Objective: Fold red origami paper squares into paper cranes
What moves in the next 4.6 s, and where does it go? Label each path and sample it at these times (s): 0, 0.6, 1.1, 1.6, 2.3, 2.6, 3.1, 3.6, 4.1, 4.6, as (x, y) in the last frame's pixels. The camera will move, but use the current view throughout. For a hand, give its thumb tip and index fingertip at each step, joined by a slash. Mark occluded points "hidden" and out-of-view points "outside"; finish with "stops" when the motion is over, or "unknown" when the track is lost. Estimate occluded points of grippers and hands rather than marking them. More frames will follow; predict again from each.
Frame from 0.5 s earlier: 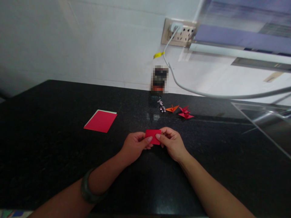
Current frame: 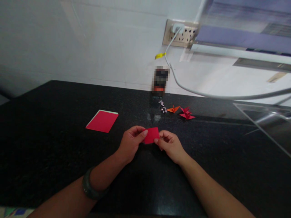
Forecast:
small folded red origami paper: (151, 135) (153, 135) (150, 134) (151, 132) (153, 138) (153, 138) (151, 140) (149, 141) stops
left hand: (149, 132)/(147, 133) (155, 139)/(155, 142) (152, 133)/(154, 135) (151, 132)/(155, 132) (151, 134)/(154, 134) (151, 134)/(154, 134) (150, 133)/(153, 135) stops
right hand: (155, 138)/(158, 140) (156, 137)/(158, 129) (158, 136)/(158, 131) (158, 135)/(158, 130) (159, 135)/(157, 134) (159, 135)/(158, 135) (157, 140)/(151, 135) (158, 144)/(150, 137) (157, 144)/(149, 137) (156, 142)/(151, 138)

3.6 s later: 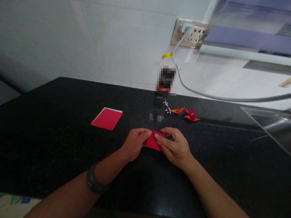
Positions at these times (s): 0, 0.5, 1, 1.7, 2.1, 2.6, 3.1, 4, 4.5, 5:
left hand: (153, 132)/(155, 135) (153, 132)/(155, 135) (153, 132)/(155, 134) (153, 132)/(154, 135) (152, 132)/(153, 136) (156, 137)/(153, 137) (155, 135)/(152, 137) (155, 134)/(154, 135) (155, 133)/(154, 136) (159, 139)/(158, 143)
right hand: (162, 144)/(155, 136) (161, 144)/(153, 137) (160, 142)/(156, 137) (161, 144)/(155, 141) (160, 146)/(155, 142) (157, 147)/(153, 144) (156, 147)/(152, 143) (156, 138)/(158, 142) (159, 135)/(159, 141) (161, 135)/(158, 137)

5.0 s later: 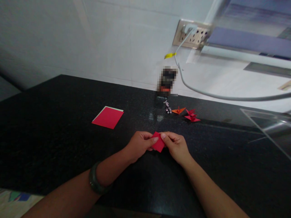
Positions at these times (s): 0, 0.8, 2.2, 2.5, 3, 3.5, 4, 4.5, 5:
small folded red origami paper: (158, 142) (154, 134) (158, 135) (158, 135) (158, 138) (159, 136) (159, 137) (159, 137) (157, 140)
left hand: (160, 138)/(159, 142) (154, 131)/(154, 134) (158, 137)/(161, 137) (158, 136)/(161, 137) (158, 139)/(160, 140) (159, 137)/(158, 134) (157, 134)/(158, 137) (156, 135)/(158, 139) (156, 132)/(155, 139)
right hand: (162, 135)/(159, 137) (161, 144)/(158, 138) (163, 135)/(161, 138) (164, 135)/(162, 138) (159, 138)/(161, 134) (156, 139)/(156, 141) (155, 141)/(157, 145) (155, 141)/(157, 144) (153, 143)/(156, 147)

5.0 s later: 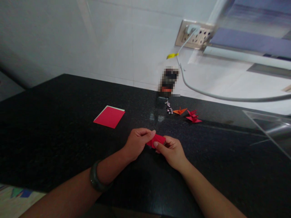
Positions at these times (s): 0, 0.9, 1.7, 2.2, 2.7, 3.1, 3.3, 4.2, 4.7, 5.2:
small folded red origami paper: (157, 140) (158, 144) (156, 142) (159, 134) (154, 132) (156, 137) (156, 138) (153, 140) (153, 141) (156, 138)
left hand: (157, 132)/(156, 139) (159, 136)/(157, 144) (157, 133)/(154, 140) (156, 130)/(155, 130) (154, 129)/(157, 129) (158, 133)/(158, 133) stops
right hand: (154, 143)/(156, 147) (153, 143)/(155, 147) (151, 148)/(149, 147) (162, 137)/(157, 133) (156, 144)/(153, 138) (160, 137)/(162, 139) (161, 137)/(160, 135) (162, 144)/(154, 138) (160, 145)/(154, 139) (158, 140)/(159, 140)

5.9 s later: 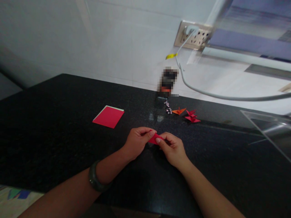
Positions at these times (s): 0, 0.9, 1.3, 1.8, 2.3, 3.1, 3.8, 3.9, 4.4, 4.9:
small folded red origami paper: (155, 139) (154, 141) (154, 140) (153, 141) (158, 140) (156, 132) (156, 133) stops
left hand: (156, 132)/(157, 133) (158, 136)/(155, 137) (158, 136)/(155, 136) (154, 129)/(155, 137) (158, 135)/(156, 139) (154, 131)/(156, 132) (154, 132)/(157, 133) (155, 132)/(158, 133) (158, 134)/(161, 135) (160, 138)/(161, 135)
right hand: (158, 139)/(157, 144) (158, 139)/(159, 145) (157, 140)/(157, 144) (159, 139)/(158, 146) (160, 135)/(161, 140) (161, 140)/(157, 137) (162, 140)/(158, 138) (162, 139)/(158, 138) (163, 136)/(161, 137) (162, 136)/(161, 137)

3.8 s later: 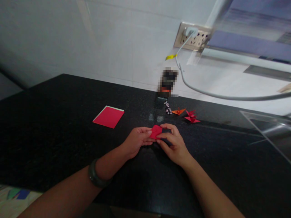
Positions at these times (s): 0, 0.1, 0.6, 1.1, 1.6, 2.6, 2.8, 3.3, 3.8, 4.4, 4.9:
small folded red origami paper: (156, 132) (157, 132) (158, 132) (158, 132) (160, 135) (156, 139) (157, 137) (156, 137) stops
left hand: (154, 131)/(157, 132) (155, 132)/(157, 132) (158, 134)/(160, 134) (159, 137)/(161, 135) (158, 138)/(161, 136) (158, 138)/(157, 136) (158, 138)/(158, 139) (157, 136)/(158, 139) (156, 136)/(157, 141) (160, 137)/(156, 140) (157, 130)/(157, 140)
right hand: (162, 140)/(157, 137) (162, 138)/(158, 137) (162, 135)/(160, 136) (162, 136)/(160, 137) (162, 136)/(161, 141) (154, 142)/(156, 144) (155, 140)/(157, 142) (158, 136)/(158, 143) (158, 135)/(158, 144) (158, 137)/(159, 144) (157, 138)/(157, 144)

